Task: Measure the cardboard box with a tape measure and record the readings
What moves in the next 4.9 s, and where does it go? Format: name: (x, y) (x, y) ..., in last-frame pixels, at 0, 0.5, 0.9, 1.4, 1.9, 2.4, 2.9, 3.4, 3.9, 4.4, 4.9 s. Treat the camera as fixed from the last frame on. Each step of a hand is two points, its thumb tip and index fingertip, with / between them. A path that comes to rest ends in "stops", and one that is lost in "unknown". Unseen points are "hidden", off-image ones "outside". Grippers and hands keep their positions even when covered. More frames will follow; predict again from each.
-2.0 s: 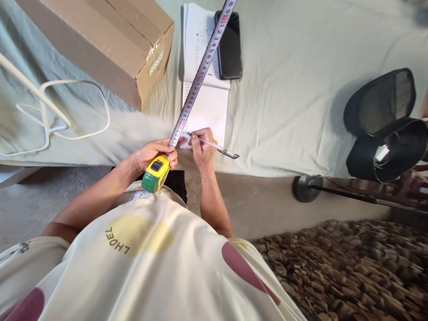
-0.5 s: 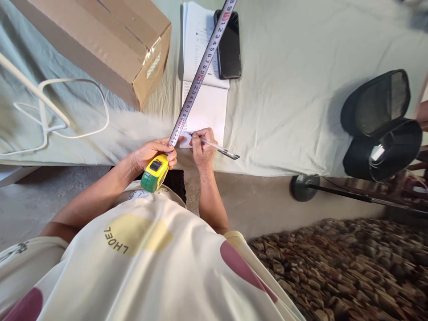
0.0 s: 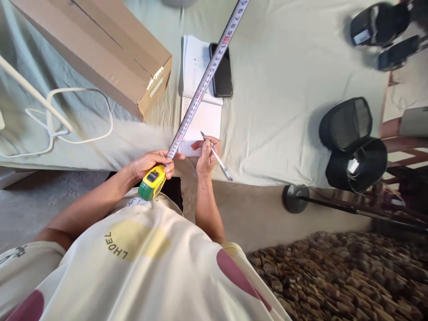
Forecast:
yellow and green tape measure: (152, 182) (114, 203) (88, 212) (71, 230) (72, 225) (13, 218) (6, 213) (0, 208) (77, 214) (62, 213) (101, 199)
clear pen with black cap: (217, 156) (179, 138) (157, 116) (185, 108) (190, 109) (218, 118) (230, 141) (223, 137) (199, 111) (169, 89) (173, 104)
brown cardboard box: (100, 49) (100, 49) (94, 56) (120, 53) (119, 47) (130, 103) (152, 130) (150, 107) (126, 38) outside (129, 60)
left hand: (173, 164)/(181, 161) (137, 182)/(139, 186) (109, 182)/(113, 184) (93, 195)/(98, 199) (93, 192)/(96, 195) (59, 184)/(66, 185) unknown
right hand: (208, 143)/(202, 142) (156, 138)/(180, 127) (133, 118)/(158, 104) (161, 117)/(185, 99) (163, 116)/(190, 97) (191, 114)/(195, 100) (203, 138)/(198, 111) (200, 128)/(202, 115) (180, 93)/(189, 105) (146, 74)/(171, 75) (157, 94)/(166, 82)

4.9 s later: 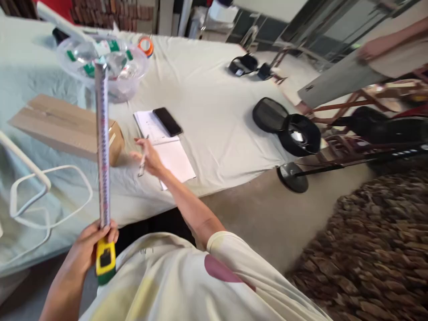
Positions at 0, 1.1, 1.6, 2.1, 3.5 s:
yellow and green tape measure: (106, 260) (153, 221) stops
clear pen with black cap: (144, 156) (189, 183) stops
left hand: (119, 227)/(115, 227) (163, 196)/(169, 186) stops
right hand: (129, 156)/(135, 145) (172, 181)/(173, 184) stops

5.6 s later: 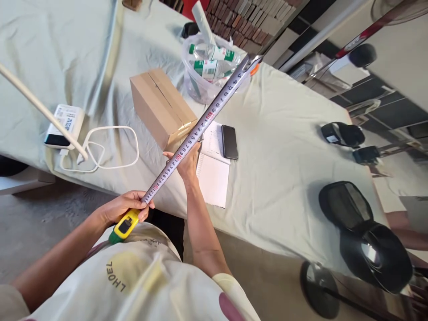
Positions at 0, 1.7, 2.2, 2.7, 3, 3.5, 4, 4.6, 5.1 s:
yellow and green tape measure: (125, 226) (79, 211) (74, 206) (69, 202) (99, 224) (107, 224) (105, 220) (166, 221) (171, 218)
clear pen with black cap: (194, 153) (258, 192) (268, 208) (257, 196) (238, 175) (229, 156) (196, 147) (221, 207) (221, 205)
brown cardboard box: (163, 110) (199, 157) (210, 181) (209, 160) (204, 133) (194, 105) (173, 110) (182, 137) (182, 137)
left hand: (150, 205)/(152, 207) (118, 198)/(117, 200) unknown
right hand: (165, 152)/(185, 145) (243, 184)/(248, 173) (248, 198)/(245, 182) (242, 186)/(244, 178) (229, 162)/(229, 166) (221, 140)/(219, 151) (178, 144)/(194, 138) (212, 193)/(211, 189) (207, 193)/(205, 196)

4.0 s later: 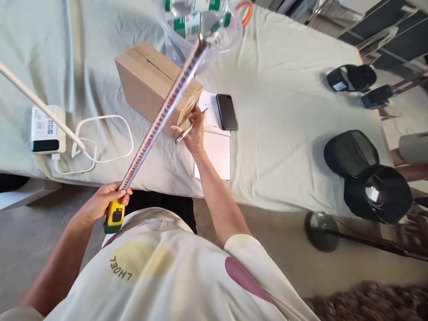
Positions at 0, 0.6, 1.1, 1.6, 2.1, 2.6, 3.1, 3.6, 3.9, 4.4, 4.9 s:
yellow and green tape measure: (115, 215) (174, 204) (179, 201) stops
clear pen with black cap: (191, 126) (227, 181) (226, 179) (224, 179) (224, 179) (226, 180) (225, 179) (225, 179) (226, 180) (226, 179) (232, 181)
brown cardboard box: (158, 88) (157, 106) stops
left hand: (129, 192)/(130, 193) (191, 184)/(201, 178) (195, 183)/(205, 175) stops
right hand: (171, 126)/(187, 116) (215, 169)/(214, 165) (210, 170)/(209, 173) (209, 170)/(207, 173) (210, 170)/(208, 173) (212, 170)/(209, 174) (211, 170)/(208, 173) (211, 170)/(209, 174) (211, 170)/(209, 175) (211, 169)/(210, 174) (217, 170)/(214, 174)

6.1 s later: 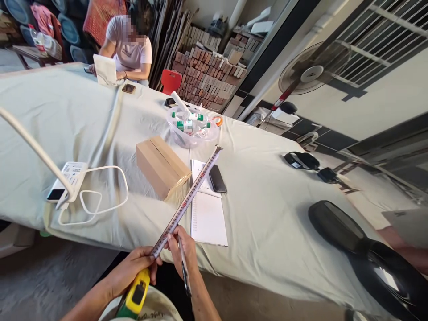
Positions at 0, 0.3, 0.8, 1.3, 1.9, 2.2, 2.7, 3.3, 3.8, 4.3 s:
yellow and green tape measure: (136, 295) (128, 307) outside (106, 301) (85, 320) outside (127, 299) (74, 269) (56, 264) (39, 259)
clear pen with black cap: (184, 266) (176, 277) (165, 296) (185, 200) (179, 194) (199, 201) (229, 209) (238, 221) (244, 226) (240, 225)
brown cardboard box: (163, 168) (163, 168) (163, 168) (163, 168) (161, 164) (171, 168) (197, 167) (188, 191) (190, 206) (194, 198)
left hand: (160, 256)/(162, 266) (154, 266)/(153, 274) (145, 284)/(143, 295) (131, 255)/(129, 267) (120, 265)/(116, 279) (123, 268)/(120, 283) (155, 257)/(148, 270) (119, 241)/(109, 251) unknown
right hand: (168, 234)/(168, 241) (159, 245)/(160, 252) (146, 265)/(145, 272) (165, 197)/(187, 194) (162, 193)/(182, 187) (180, 204)/(200, 194) (204, 209)/(229, 201) (220, 217)/(232, 202) (221, 227)/(230, 209) (219, 218)/(229, 205)

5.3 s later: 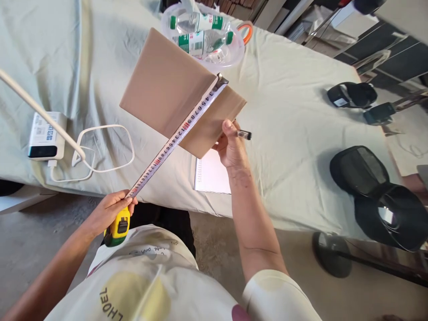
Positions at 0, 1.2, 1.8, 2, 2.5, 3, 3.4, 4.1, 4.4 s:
yellow and green tape measure: (118, 226) (178, 216) stops
clear pen with black cap: (241, 134) (231, 201) stops
brown cardboard box: (182, 94) (181, 143) stops
left hand: (136, 198)/(136, 206) (196, 196)/(205, 191) stops
right hand: (224, 123)/(216, 124) (212, 185)/(207, 187) stops

